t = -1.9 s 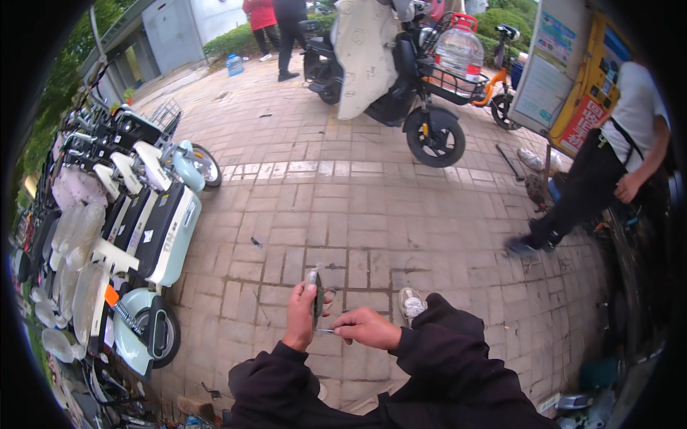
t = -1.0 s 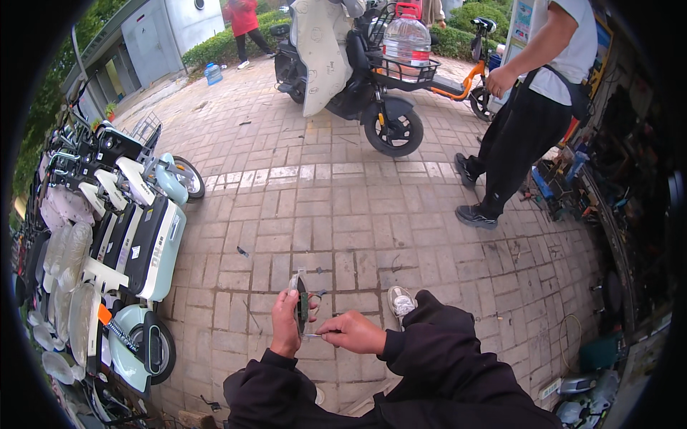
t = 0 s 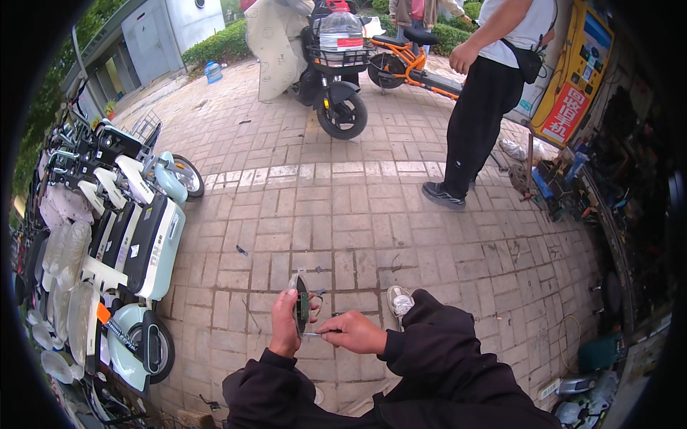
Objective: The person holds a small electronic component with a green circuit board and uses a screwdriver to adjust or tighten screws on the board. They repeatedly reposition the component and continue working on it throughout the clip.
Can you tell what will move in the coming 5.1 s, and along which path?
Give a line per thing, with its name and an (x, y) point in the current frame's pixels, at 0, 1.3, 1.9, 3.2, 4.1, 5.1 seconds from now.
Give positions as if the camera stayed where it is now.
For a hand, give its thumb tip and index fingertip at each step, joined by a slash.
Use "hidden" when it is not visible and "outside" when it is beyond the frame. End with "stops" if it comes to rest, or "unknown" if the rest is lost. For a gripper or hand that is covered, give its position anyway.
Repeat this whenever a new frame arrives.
small metal screwdriver: (313, 335) (314, 334) (314, 335) (329, 303) (324, 309) (320, 310)
left hand: (291, 290)/(302, 291) (291, 289)/(302, 290) (295, 290)/(304, 288) (269, 285)/(306, 280) (290, 294)/(313, 294) (288, 292)/(309, 294)
right hand: (327, 337)/(319, 334) (323, 339)/(318, 335) (323, 336)/(317, 334) (343, 311)/(336, 304) (338, 315)/(329, 309) (336, 314)/(326, 307)

